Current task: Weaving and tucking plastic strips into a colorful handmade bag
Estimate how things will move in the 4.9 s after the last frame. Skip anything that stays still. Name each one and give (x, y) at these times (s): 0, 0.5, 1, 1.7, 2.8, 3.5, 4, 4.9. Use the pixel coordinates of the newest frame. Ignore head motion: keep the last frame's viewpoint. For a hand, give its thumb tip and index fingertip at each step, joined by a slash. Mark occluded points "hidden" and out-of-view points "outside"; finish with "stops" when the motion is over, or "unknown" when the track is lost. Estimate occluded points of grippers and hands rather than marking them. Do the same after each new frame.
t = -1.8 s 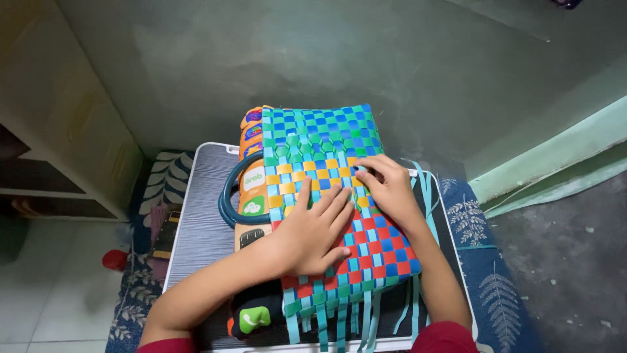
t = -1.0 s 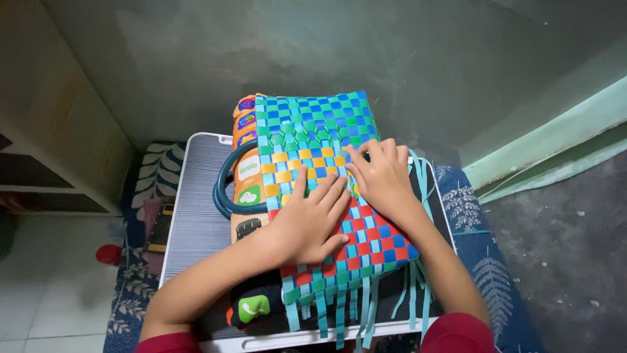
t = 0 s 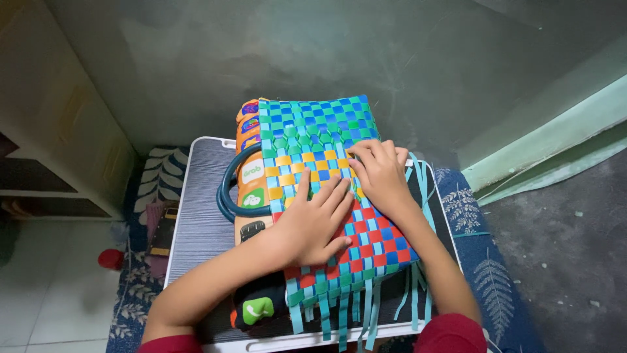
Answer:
right hand: (349, 159)/(349, 151) (349, 160)/(354, 152) (357, 162)/(357, 160) (354, 165)/(353, 162) (349, 168)/(352, 150) (338, 166)/(354, 149) (341, 160)/(353, 149) (377, 301)/(392, 280)

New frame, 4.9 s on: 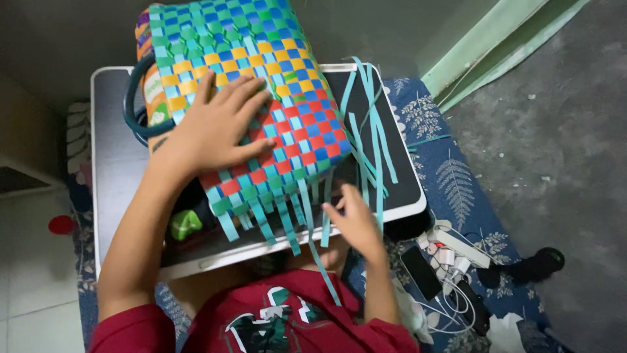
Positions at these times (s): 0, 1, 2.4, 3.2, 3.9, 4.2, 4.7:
light blue plastic strip: hidden (373, 201) (372, 136) (341, 151) (312, 178) (328, 187) (286, 163)
left hand: (273, 145)/(266, 96) (288, 222)/(294, 205) (284, 242)/(294, 233) (283, 240)/(294, 232) (266, 194)/(293, 182) (243, 135)/(251, 123) (257, 152)/(261, 104)
right hand: (326, 206)/(341, 186) (351, 266)/(350, 269) (383, 232)/(391, 199) (352, 243)/(344, 230) (378, 273)/(349, 281) (397, 287)/(377, 285) (399, 266)/(380, 259)

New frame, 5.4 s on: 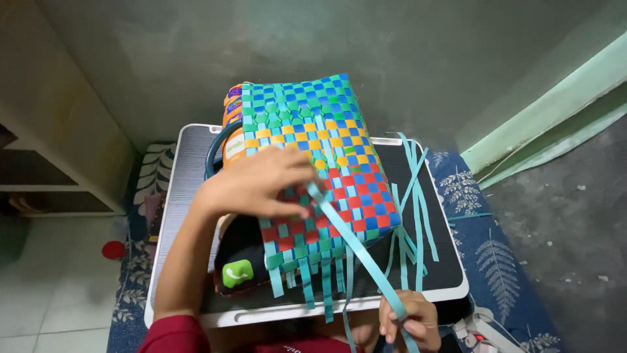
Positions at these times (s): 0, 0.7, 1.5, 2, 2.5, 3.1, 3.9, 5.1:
light blue plastic strip: (361, 253) (344, 272) (356, 235) (370, 280) (401, 273) (407, 268) (407, 283) (394, 315)
left hand: (308, 205)/(318, 178) (286, 266)/(304, 241) (303, 183)/(302, 181) (346, 233)/(343, 222) (340, 208)/(340, 209) (352, 214)/(340, 222) (344, 217)/(348, 216) (338, 221)/(351, 189)
right hand: (407, 322)/(389, 316) (403, 318)/(391, 318) (403, 277)/(384, 261) (358, 286)/(357, 265) (407, 294)/(405, 284) (399, 267)/(395, 256) (389, 266)/(386, 258) (374, 263)/(373, 261)

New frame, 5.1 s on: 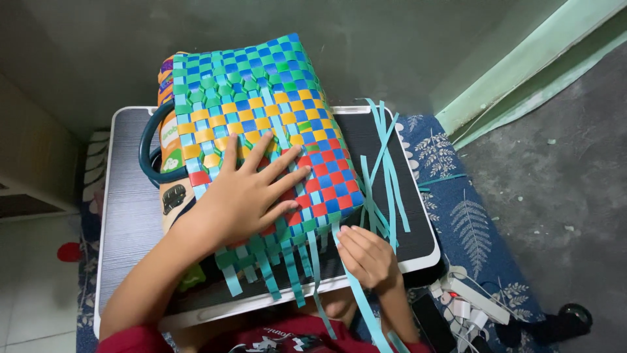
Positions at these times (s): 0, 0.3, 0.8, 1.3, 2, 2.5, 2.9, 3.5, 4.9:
light blue plastic strip: (361, 299) (360, 303) (359, 295) (361, 286) (355, 286) (346, 291) (340, 291) (345, 293) (341, 303)
right hand: (339, 246)/(338, 245) (337, 249)/(336, 248) (343, 252)/(339, 247) (340, 241)/(340, 240) (338, 227)/(335, 227) (331, 221)/(327, 201) (341, 200)/(338, 204) (330, 204)/(342, 197) (326, 210)/(336, 187)

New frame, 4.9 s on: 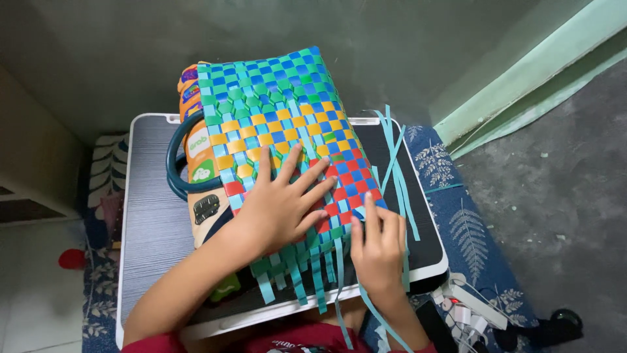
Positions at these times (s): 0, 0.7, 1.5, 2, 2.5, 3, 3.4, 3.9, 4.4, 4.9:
light blue plastic strip: (372, 308) (379, 299) (385, 294) (383, 299) (384, 299) (385, 298) stops
right hand: (354, 219)/(365, 197) (358, 205)/(356, 183) (346, 175)/(366, 171) (355, 196)/(352, 187) (354, 194)/(350, 191) (351, 193)/(349, 191) (349, 191)/(347, 193) (348, 187)/(346, 187) (350, 186)/(348, 186) (352, 186)/(351, 185)

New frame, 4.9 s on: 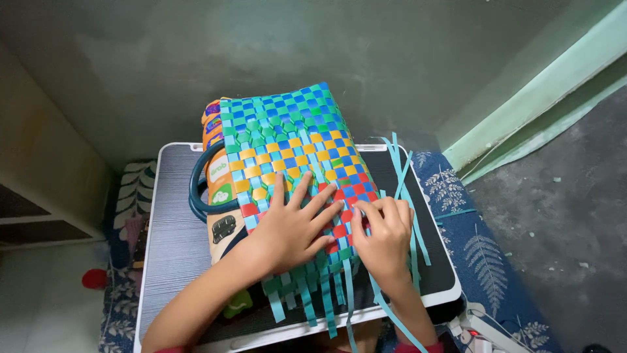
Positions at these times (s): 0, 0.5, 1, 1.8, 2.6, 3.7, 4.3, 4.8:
right hand: (357, 207)/(356, 207) (355, 204)/(356, 206) (352, 205)/(355, 209) (352, 206)/(352, 209) (356, 205)/(354, 197) (361, 207)/(362, 194) (363, 210)/(360, 211) (363, 211)/(357, 208)

